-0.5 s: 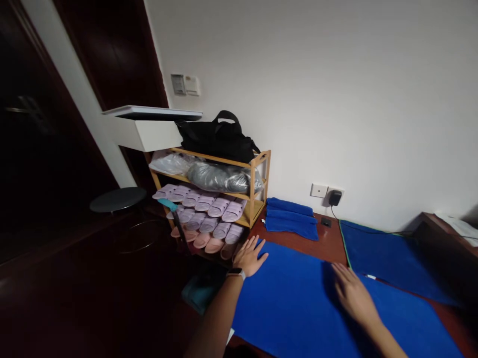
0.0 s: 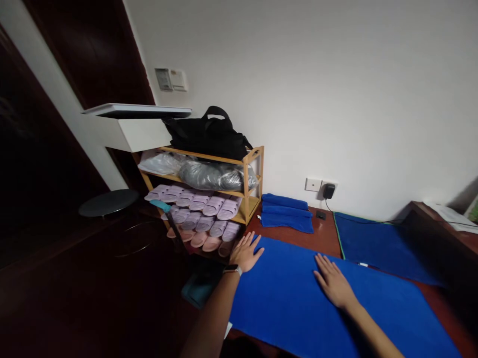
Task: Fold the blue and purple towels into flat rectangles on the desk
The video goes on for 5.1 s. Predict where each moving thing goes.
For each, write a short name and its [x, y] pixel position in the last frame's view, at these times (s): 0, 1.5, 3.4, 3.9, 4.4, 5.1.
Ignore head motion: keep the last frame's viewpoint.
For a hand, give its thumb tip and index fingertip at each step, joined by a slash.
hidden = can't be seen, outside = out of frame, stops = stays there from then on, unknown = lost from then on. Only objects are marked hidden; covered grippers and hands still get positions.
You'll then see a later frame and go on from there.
left hand: [264, 249]/[261, 235] [263, 247]/[262, 235] [267, 268]/[267, 253] [255, 277]/[255, 261] [256, 286]/[255, 268] [249, 272]/[249, 263]
right hand: [307, 270]/[308, 255] [321, 272]/[323, 257] unknown

